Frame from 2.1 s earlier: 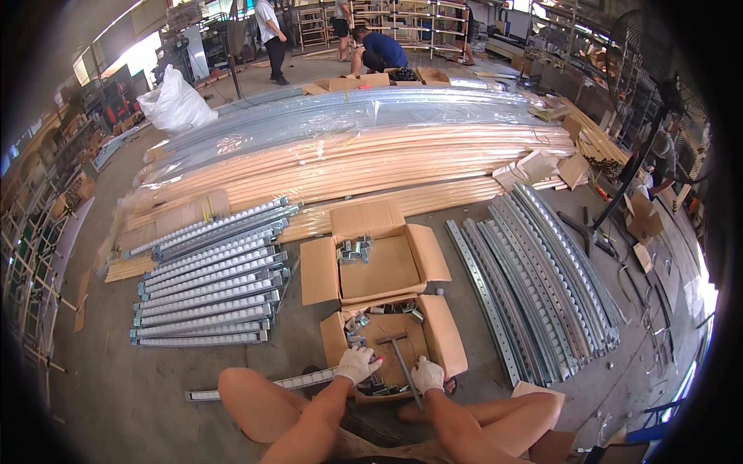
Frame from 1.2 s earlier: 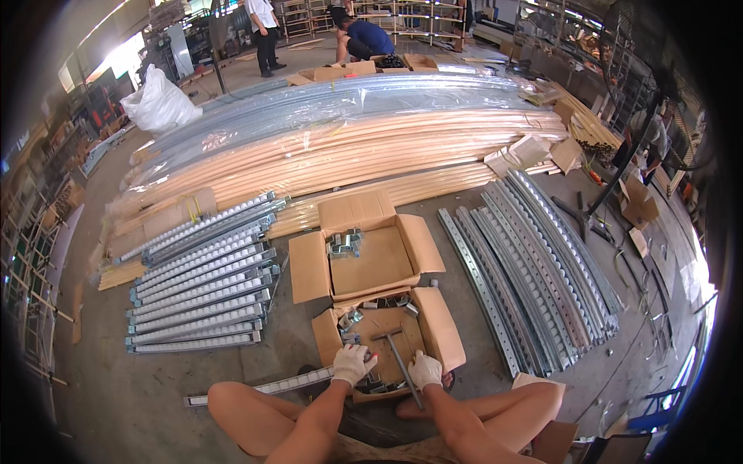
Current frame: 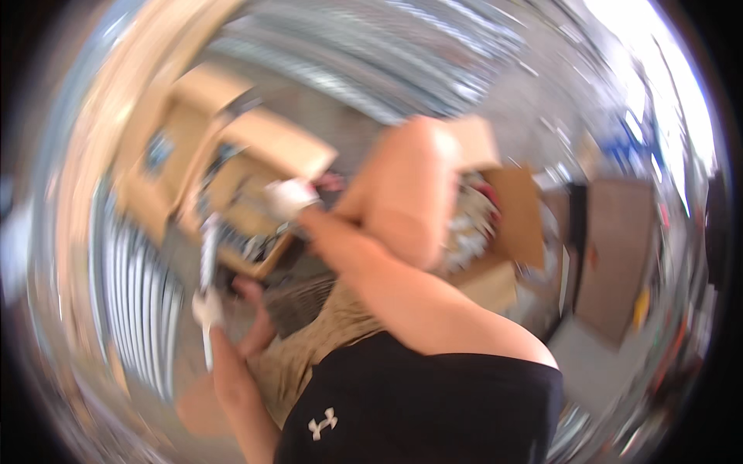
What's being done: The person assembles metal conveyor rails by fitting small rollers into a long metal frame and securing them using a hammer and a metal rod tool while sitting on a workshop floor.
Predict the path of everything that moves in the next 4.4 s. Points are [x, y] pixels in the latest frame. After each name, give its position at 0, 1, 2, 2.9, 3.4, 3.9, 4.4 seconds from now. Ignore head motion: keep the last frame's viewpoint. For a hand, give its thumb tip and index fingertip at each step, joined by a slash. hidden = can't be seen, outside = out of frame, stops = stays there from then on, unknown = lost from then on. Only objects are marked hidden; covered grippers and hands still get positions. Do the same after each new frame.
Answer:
metal rail with white rollers: [207, 290] [203, 304] [194, 324] stops
dark slide sandal: hidden hidden [252, 283] [239, 292] [190, 284] [229, 288] [237, 300]
left hand: [209, 285]/[203, 287] [218, 271]/[209, 269] [255, 266]/[237, 283] [261, 280]/[243, 284] [190, 279]/[174, 285] [235, 280]/[222, 289] [241, 271]/[238, 277]
right hand: [277, 200]/[282, 196] [277, 187]/[282, 188] [287, 191]/[292, 184] [287, 190]/[290, 182] [286, 193]/[290, 186] [283, 192]/[289, 185] [279, 166]/[278, 152]

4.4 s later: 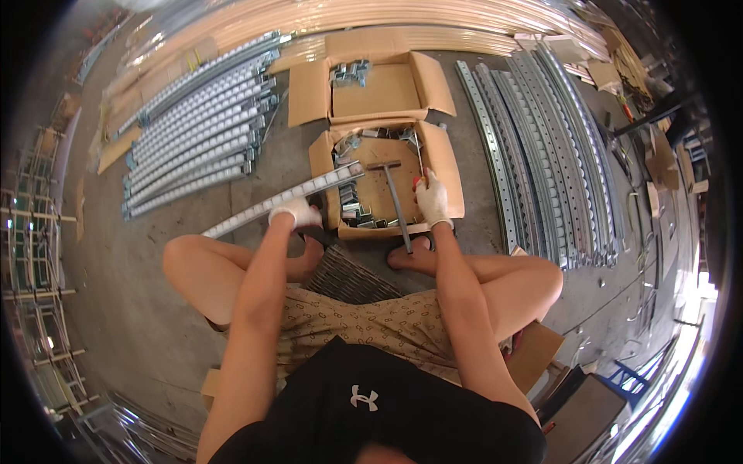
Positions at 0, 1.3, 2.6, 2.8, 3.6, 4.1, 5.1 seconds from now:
metal rail with white rollers: [280, 201] [253, 202] [249, 195] [251, 195] [258, 193] [259, 206] [248, 228]
dark slide sandal: [311, 231] [265, 193] [265, 193] [265, 193] [265, 193] hidden hidden
yellow-handled screwdriver: [421, 172] [385, 152] [353, 187] [382, 161] [389, 167] [367, 193] [356, 171]
left hand: [320, 215]/[309, 216] [342, 196]/[325, 183] [338, 182]/[327, 177] [341, 184]/[329, 180] [346, 190]/[331, 183] [341, 191]/[325, 186] [336, 207]/[324, 190]
right hand: [421, 180]/[427, 170] [392, 154]/[393, 153] [352, 191]/[350, 190] [380, 168]/[381, 172] [386, 171]/[391, 175] [363, 201]/[366, 201] [353, 180]/[362, 178]

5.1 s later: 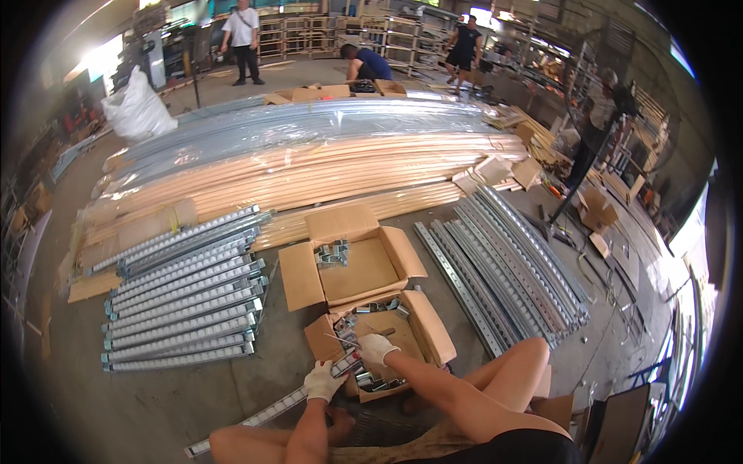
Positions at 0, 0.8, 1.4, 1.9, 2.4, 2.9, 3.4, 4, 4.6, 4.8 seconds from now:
yellow-handled screwdriver: [358, 346] [356, 348] [354, 353] [360, 357] [355, 349] [351, 350] [355, 348] [357, 378] [367, 365] [375, 363]
left hand: [347, 378]/[331, 366] [352, 380]/[335, 372] [351, 375]/[333, 367] [352, 375]/[334, 367] [351, 375]/[334, 368] [351, 378]/[334, 370] [352, 377]/[334, 370] [346, 382]/[330, 370] [362, 377]/[356, 358] [322, 370]/[316, 358]
right hand: [357, 354]/[363, 350] [362, 361]/[363, 355] [362, 356]/[365, 352] [357, 355]/[361, 354] [357, 354]/[364, 352] [354, 359]/[362, 359] [358, 356]/[367, 357] [352, 380]/[349, 381] [364, 368]/[360, 371] [372, 363]/[367, 367]

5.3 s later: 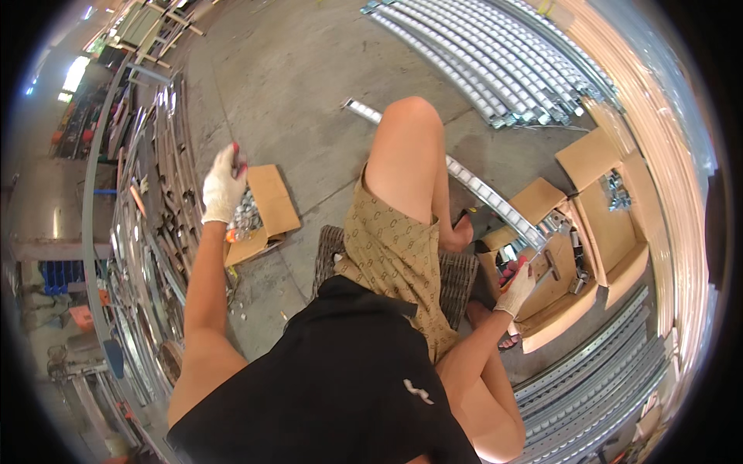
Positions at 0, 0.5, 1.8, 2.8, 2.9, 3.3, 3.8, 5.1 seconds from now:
metal rail with white rollers: [460, 172] [460, 172] [462, 169] [500, 196] [506, 196] [505, 189] [513, 199] hidden
yellow-handled screwdriver: [531, 262] [530, 270] [553, 260] [531, 255] [544, 235] [534, 207] [531, 218] hidden
left hand: [240, 168]/[234, 146] [315, 95]/[306, 73] [523, 245]/[522, 224] [518, 214]/[519, 203] [520, 217]/[520, 207] [521, 202]/[519, 197] [520, 210]/[516, 205] [505, 200]/[502, 194]
right hand: [527, 259]/[521, 258] [521, 274]/[524, 270] [555, 265]/[557, 269] [519, 257]/[518, 259] [534, 238]/[534, 242] [536, 211]/[534, 217] [523, 216]/[527, 219] [507, 215]/[514, 215]

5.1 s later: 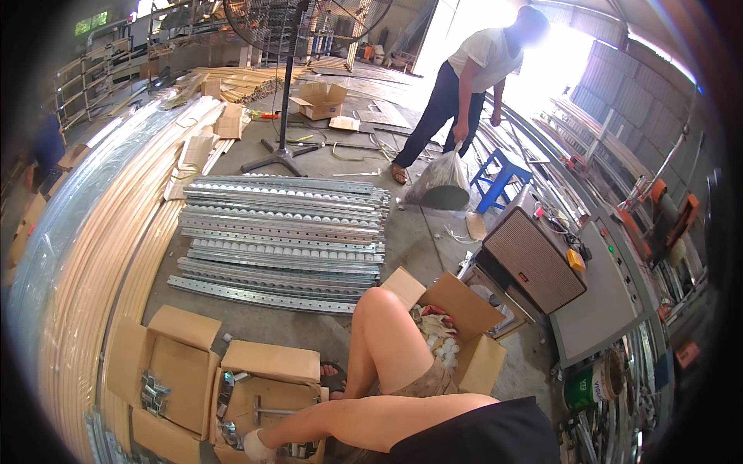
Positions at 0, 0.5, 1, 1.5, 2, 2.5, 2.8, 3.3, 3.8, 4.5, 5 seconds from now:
metal rail with white rollers: hidden hidden hidden hidden outside outside outside [270, 462] outside outside outside
yellow-handled screwdriver: hidden outside [265, 462] [254, 452] [269, 427] [262, 428] [263, 421] [269, 426] [268, 432] [267, 440] [309, 454]
left hand: outside outside outside [274, 459]/[261, 457] [269, 456]/[260, 461] [270, 455]/[263, 458] [270, 456]/[261, 459] [270, 458]/[262, 459] [256, 458]/[253, 456] [269, 453]/[268, 455] [260, 453]/[265, 457]
right hand: [275, 460]/[267, 454] [273, 456]/[264, 451] [278, 454]/[270, 449] [273, 457]/[264, 449] [287, 437]/[286, 432] [273, 432]/[270, 427] [280, 433]/[280, 426] [276, 431]/[273, 421] [270, 428]/[265, 418] [269, 451]/[277, 435] outside/[322, 446]

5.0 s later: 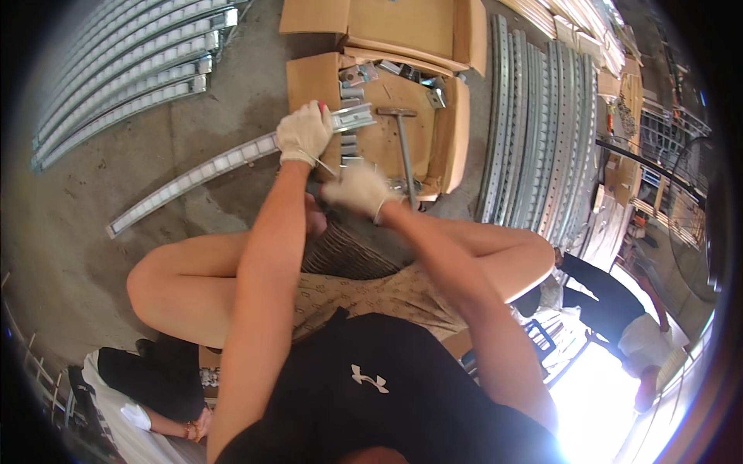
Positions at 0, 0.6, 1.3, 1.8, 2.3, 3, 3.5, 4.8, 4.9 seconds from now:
metal rail with white rollers: [238, 157] [232, 138] stops
yellow-handled screwdriver: [332, 173] [407, 153] [414, 171] [202, 399] [419, 123] [419, 151] stops
white plastic roller: hidden [395, 167] [392, 172] [212, 410] hidden hidden hidden hidden hidden
thin metal axle pin: hidden hidden hidden hidden hidden hidden [344, 184] [495, 237] [495, 236]
left hand: [326, 110]/[315, 116] [387, 160]/[391, 143] [375, 171]/[367, 161] [370, 165]/[368, 160] [369, 178]/[371, 173] [352, 193]/[346, 191] [352, 188]/[349, 181] [497, 237]/[498, 223] [497, 236]/[498, 223]
right hand: [327, 190]/[351, 191] [387, 179]/[390, 163] [386, 177]/[382, 161] [235, 411]/[207, 394] [417, 136]/[420, 132] [511, 290]/[517, 283] [432, 285]/[435, 282] [485, 258]/[512, 239] [488, 260]/[511, 243]

